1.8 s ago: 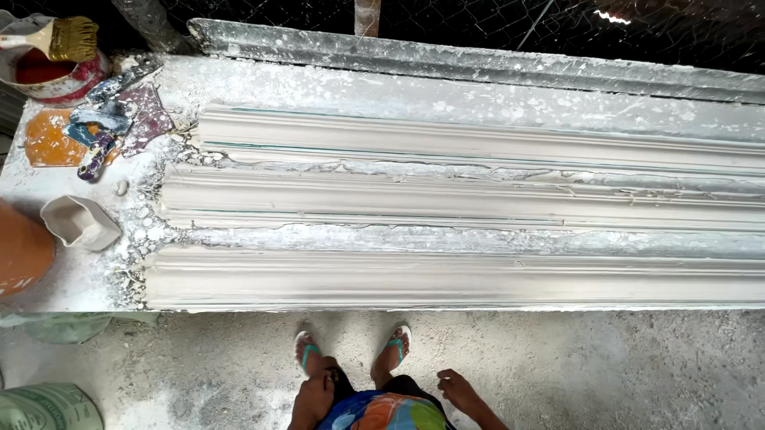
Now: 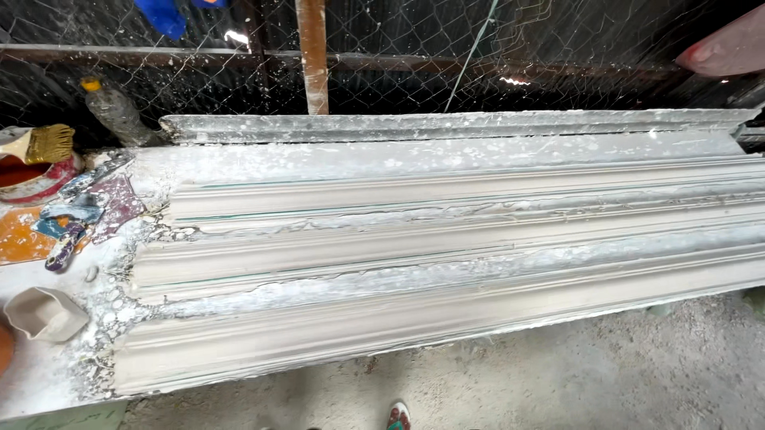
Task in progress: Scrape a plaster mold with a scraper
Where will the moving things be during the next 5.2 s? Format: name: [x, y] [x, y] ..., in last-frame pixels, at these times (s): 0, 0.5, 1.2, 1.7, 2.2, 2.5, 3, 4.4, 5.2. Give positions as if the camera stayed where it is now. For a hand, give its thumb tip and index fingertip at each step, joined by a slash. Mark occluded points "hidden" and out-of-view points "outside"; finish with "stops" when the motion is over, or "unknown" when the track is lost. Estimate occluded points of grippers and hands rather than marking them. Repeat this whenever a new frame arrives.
metal scraper with purple handle: [68, 245] [68, 245] [68, 245] [68, 245] [68, 245] [68, 245] [68, 245] [101, 410] [88, 417]

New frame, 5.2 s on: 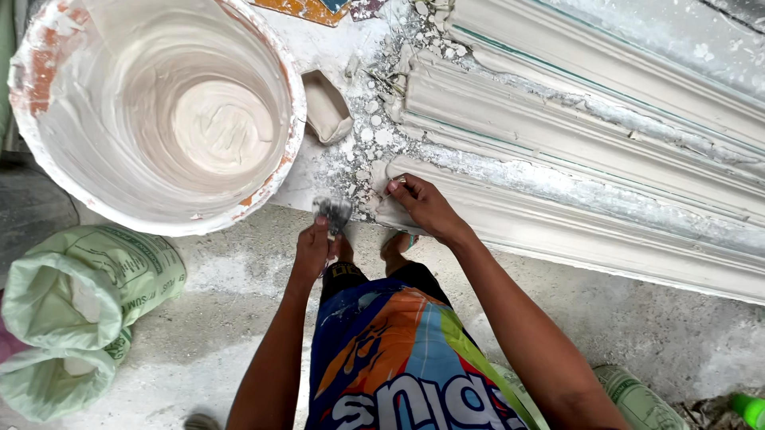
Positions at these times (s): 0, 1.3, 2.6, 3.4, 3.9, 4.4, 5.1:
metal scraper with purple handle: [330, 225] [364, 219] [373, 191] [357, 214] [375, 198] [362, 207] [366, 203]
left hand: [319, 218]/[334, 248] [365, 244]/[366, 215] [382, 202]/[376, 194] [355, 234]/[362, 212] [382, 217]/[381, 182] [363, 215]/[354, 202] [357, 225]/[358, 206]
right hand: [392, 183]/[387, 194] [415, 184]/[420, 186] stops

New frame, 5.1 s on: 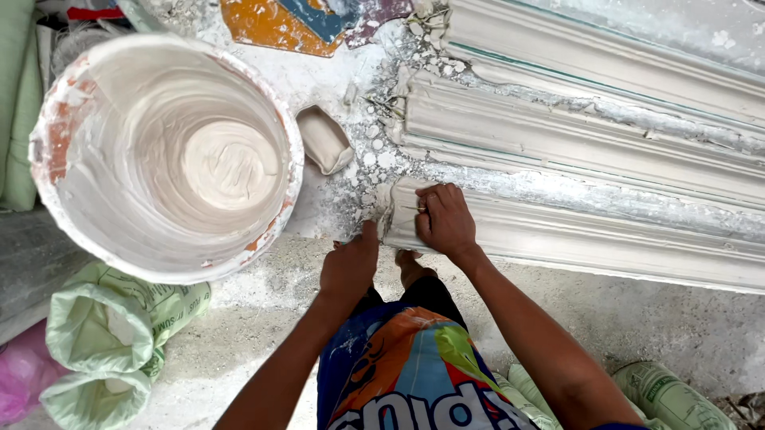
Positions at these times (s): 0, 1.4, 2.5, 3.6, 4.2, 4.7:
metal scraper with purple handle: [375, 227] [388, 226] [393, 202] [476, 204] [559, 224] [483, 208]
left hand: [367, 248]/[367, 230] [386, 249]/[382, 231] [379, 234]/[385, 202] [485, 224]/[469, 198] [528, 235]/[534, 217] [463, 218]/[463, 203]
right hand: [424, 210]/[425, 209] [426, 210]/[428, 208] [424, 204]/[435, 216] [520, 274]/[511, 220] [584, 243]/[560, 224] [510, 219]/[489, 202]

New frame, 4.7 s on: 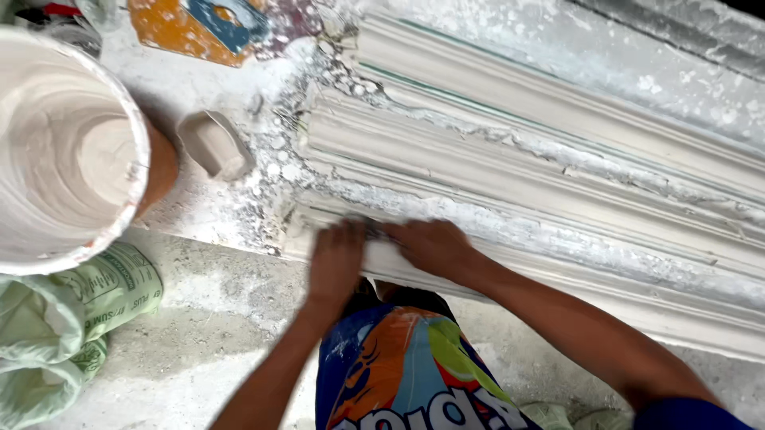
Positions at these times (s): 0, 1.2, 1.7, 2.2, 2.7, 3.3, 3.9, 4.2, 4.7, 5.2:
metal scraper with purple handle: [374, 229] [405, 230] [387, 230] [646, 291] [707, 304] outside outside outside outside outside
left hand: [354, 238]/[356, 222] [395, 255]/[401, 235] [383, 231]/[401, 227] [642, 288]/[642, 280] [700, 302]/[713, 302] outside outside outside outside outside
right hand: [400, 242]/[381, 223] [399, 323]/[416, 274] [556, 303]/[621, 310] [565, 317]/[609, 320] [736, 343]/outside outside outside outside outside outside

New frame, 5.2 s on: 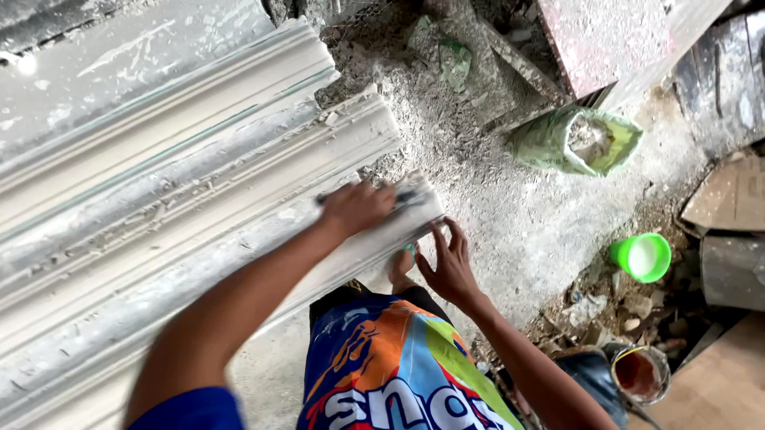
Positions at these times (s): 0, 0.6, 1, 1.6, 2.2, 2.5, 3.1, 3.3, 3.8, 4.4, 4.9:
metal scraper with purple handle: [388, 197] [475, 215] [480, 241] [505, 221] [475, 190] [464, 196] [471, 147] [421, 126] [437, 101] [411, 105] [370, 76]
left hand: [379, 196]/[381, 193] [459, 208]/[465, 212] [370, 209]/[366, 197] [376, 208]/[374, 198] [377, 208]/[375, 198] [373, 208]/[372, 198] [315, 112]/[298, 95] [314, 118]/[298, 99] [315, 117]/[296, 95] [315, 118]/[293, 90] [314, 116]/[286, 89]
right hand: [419, 257]/[433, 221] [496, 249]/[484, 215] [486, 253]/[478, 235] [507, 232]/[496, 217] [487, 206]/[474, 191] [475, 210]/[464, 197] [466, 158]/[456, 144] [431, 145]/[420, 131] [446, 117]/[435, 107] [423, 119]/[416, 111] [383, 95]/[375, 84]

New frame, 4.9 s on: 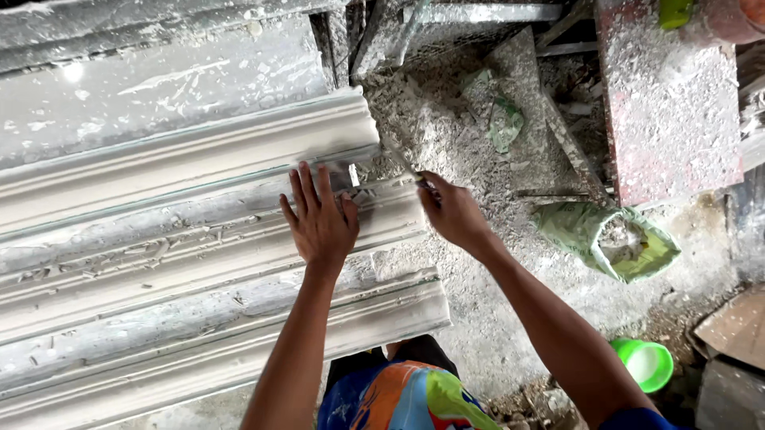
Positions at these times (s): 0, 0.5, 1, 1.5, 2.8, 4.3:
metal scraper with purple handle: [414, 174] [429, 178] [415, 167] [423, 146] [474, 319] [267, 389]
left hand: [345, 199]/[324, 168] [322, 109]/[305, 81] [324, 106]/[309, 77] [322, 107]/[307, 77] [358, 218]/[350, 192] [248, 421]/[259, 406]
right hand: [422, 199]/[417, 182] [430, 194]/[426, 181] [413, 183]/[407, 168] [428, 168]/[421, 152] [482, 340]/[476, 323] [431, 300]/[434, 296]

